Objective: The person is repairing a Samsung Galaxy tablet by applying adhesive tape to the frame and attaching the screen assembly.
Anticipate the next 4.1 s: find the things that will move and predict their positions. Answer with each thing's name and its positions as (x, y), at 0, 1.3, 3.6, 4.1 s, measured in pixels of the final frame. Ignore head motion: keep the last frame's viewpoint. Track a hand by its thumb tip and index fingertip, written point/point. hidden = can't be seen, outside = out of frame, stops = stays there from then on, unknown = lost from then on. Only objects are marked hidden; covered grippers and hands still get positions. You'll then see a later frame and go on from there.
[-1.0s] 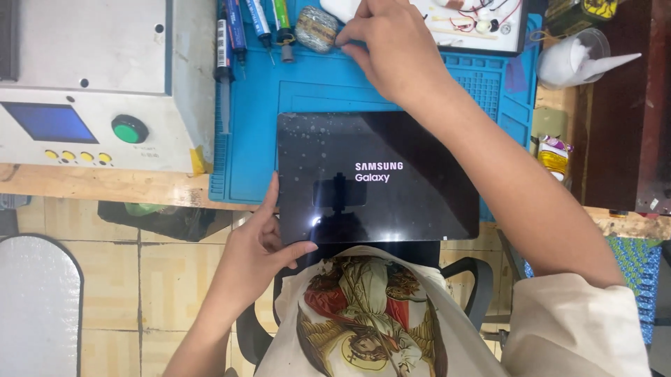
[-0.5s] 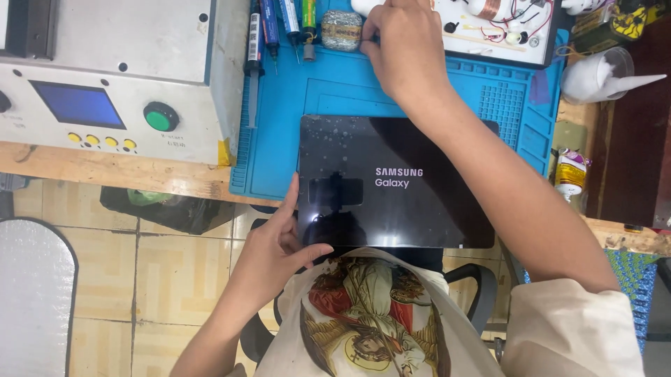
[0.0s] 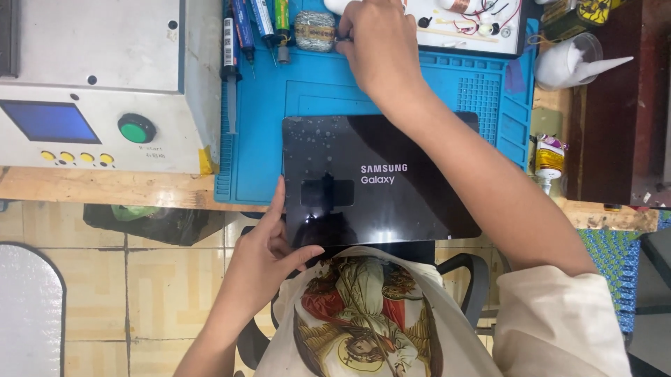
black Samsung Galaxy tablet: (381, 179) (379, 175) (380, 151) (412, 154)
small gray tape roll: hidden (344, 44) hidden (639, 61)
left hand: (318, 249)/(276, 177) (314, 244)/(274, 170) (299, 170)/(287, 142) (299, 174)/(274, 145)
right hand: (341, 43)/(349, 38) (350, 26)/(354, 30) unknown

